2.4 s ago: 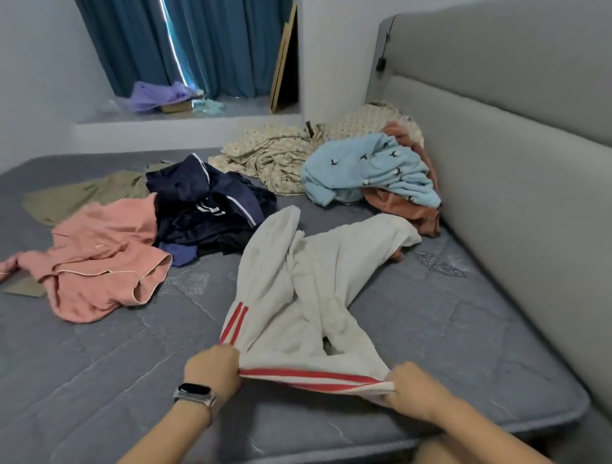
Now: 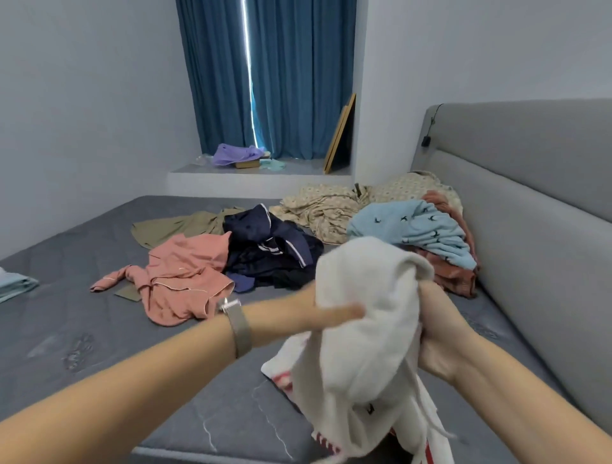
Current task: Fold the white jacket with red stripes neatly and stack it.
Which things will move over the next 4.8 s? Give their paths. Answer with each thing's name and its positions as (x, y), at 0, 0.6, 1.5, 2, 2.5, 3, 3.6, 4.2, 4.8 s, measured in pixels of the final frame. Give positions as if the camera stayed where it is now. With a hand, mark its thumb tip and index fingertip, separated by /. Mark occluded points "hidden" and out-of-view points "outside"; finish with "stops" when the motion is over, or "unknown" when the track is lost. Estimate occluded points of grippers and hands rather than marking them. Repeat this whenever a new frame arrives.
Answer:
white hooded jacket with red stripes: (363, 359) (395, 371) (362, 398) (314, 315) (317, 408) (323, 295) (343, 296) (330, 345) (326, 352)
left hand: (367, 315)/(369, 294) (334, 338)/(337, 350) (276, 309)/(260, 290) (118, 115)/(110, 129) (188, 260)/(171, 235) outside (272, 195)/(261, 196) (303, 300)/(293, 290) (301, 332)/(298, 322)
right hand: (381, 277)/(363, 281) (469, 243)/(420, 245) (411, 364)/(389, 317) (449, 131)/(454, 152) (409, 231)/(448, 251) outside (411, 192)/(405, 189) (357, 298)/(367, 287) (360, 325)/(359, 326)

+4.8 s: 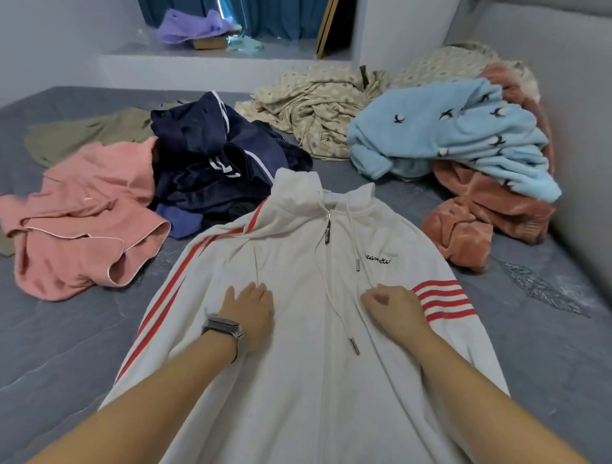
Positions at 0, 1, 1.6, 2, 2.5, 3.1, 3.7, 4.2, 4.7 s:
white hooded jacket with red stripes: (311, 340) (272, 399) (277, 381) (280, 388) (294, 402) (298, 411) (301, 384) (309, 374) (301, 395)
left hand: (270, 309)/(268, 288) outside/(361, 437) (266, 369)/(288, 371) (300, 460)/outside outside/(248, 457) outside outside outside outside
right hand: (368, 298)/(366, 296) (351, 395)/(358, 342) (381, 398)/(415, 352) outside/(400, 403) outside outside/(506, 463) (424, 334)/(431, 313) (447, 324)/(450, 290) (438, 342)/(416, 303)

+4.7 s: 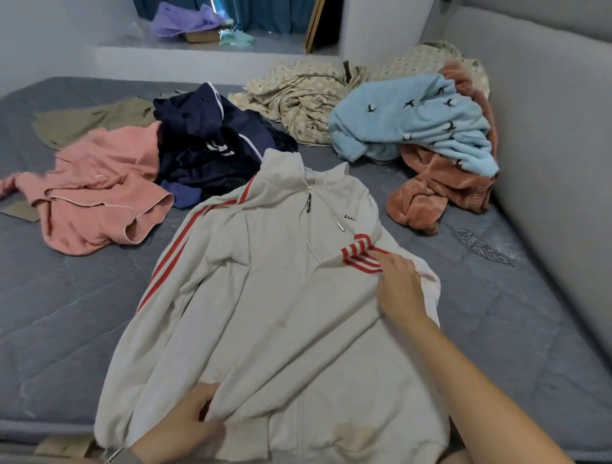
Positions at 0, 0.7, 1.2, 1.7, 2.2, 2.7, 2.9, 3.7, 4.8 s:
white hooded jacket with red stripes: (282, 311) (278, 295) (283, 294) (277, 298) (278, 302) (232, 304) (228, 311) (291, 312) (322, 302)
left hand: (224, 428)/(247, 390) (264, 341)/(256, 350) (250, 335)/(249, 339) (230, 370)/(205, 378) (164, 348)/(133, 332) (104, 311)/(164, 279) (152, 315)/(183, 308) (245, 342)/(239, 310) (243, 244)/(223, 258)
right hand: (389, 277)/(373, 250) (380, 211)/(373, 211) (347, 188)/(341, 183) (318, 246)/(326, 226) (282, 296)/(279, 262) (123, 387)/(181, 347) (128, 375)/(191, 331) (366, 357)/(352, 382) (390, 367)/(383, 343)

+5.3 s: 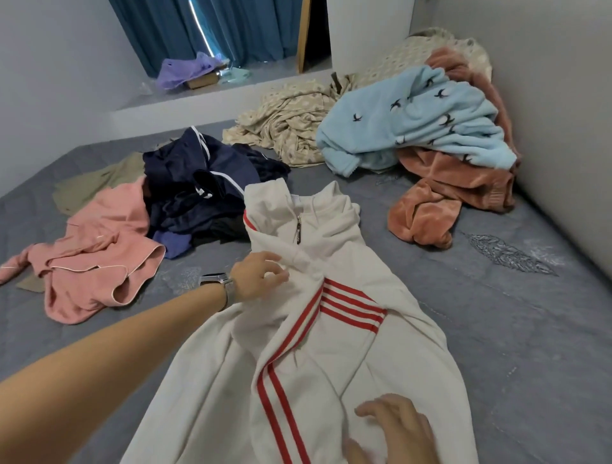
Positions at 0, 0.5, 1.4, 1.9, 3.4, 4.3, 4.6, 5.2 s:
white hooded jacket with red stripes: (306, 340) (307, 350) (315, 344) (306, 374) (300, 343) (301, 341) stops
left hand: (288, 276)/(287, 283) (264, 253)/(273, 238) (319, 313)/(309, 279) (324, 455)/(330, 380) (250, 317)/(256, 274) (226, 258)/(219, 257) (236, 254)/(230, 266) (270, 286)/(273, 269)
right hand: outside/(330, 428) outside/(325, 444) (400, 433)/(406, 416) outside/(392, 461) (311, 333)/(322, 298) (281, 323)/(291, 301) (273, 358)/(288, 309) (276, 360)/(287, 310)

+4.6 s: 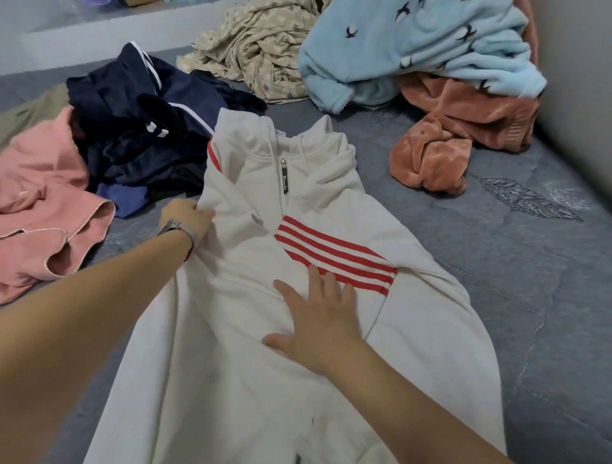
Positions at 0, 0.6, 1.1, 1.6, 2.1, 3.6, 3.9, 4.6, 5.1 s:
white hooded jacket with red stripes: (296, 301) (296, 304) (298, 295) (294, 323) (275, 345) (287, 249) (284, 249) (287, 305) (274, 331)
left hand: (208, 209)/(200, 224) (254, 245)/(256, 225) (233, 211)/(222, 182) (255, 354)/(257, 305) (214, 439)/(230, 370) (232, 89)/(226, 85) (243, 77)/(252, 90) (196, 270)/(211, 258) (218, 333)/(245, 308)
right hand: (265, 331)/(279, 273) (269, 334)/(277, 274) (304, 330)/(287, 281) (350, 418)/(337, 332) outside/(335, 399) (304, 90)/(320, 77) (324, 45)/(306, 71) (334, 240)/(330, 229) (309, 314)/(280, 270)

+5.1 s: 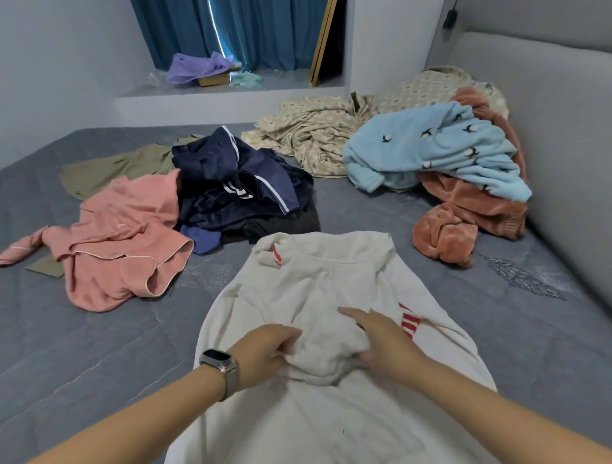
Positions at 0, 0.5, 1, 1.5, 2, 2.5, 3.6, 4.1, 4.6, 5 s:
white hooded jacket with red stripes: (330, 354) (334, 363) (330, 375) (328, 394) (336, 405) (333, 427) (330, 411) (334, 386) (330, 372) (332, 383)
left hand: (289, 350)/(308, 334) (319, 364)/(305, 338) (295, 418)/(281, 368) outside/(180, 439) outside outside (190, 450)/(203, 454) (278, 318)/(251, 289) (303, 278)/(278, 251) (297, 268)/(280, 253)
right hand: (356, 345)/(337, 309) (312, 376)/(323, 340) (360, 419)/(355, 368) (418, 463)/(429, 419) outside outside outside/(506, 431) (361, 309)/(386, 294) (367, 283)/(372, 226) (371, 279)/(375, 260)

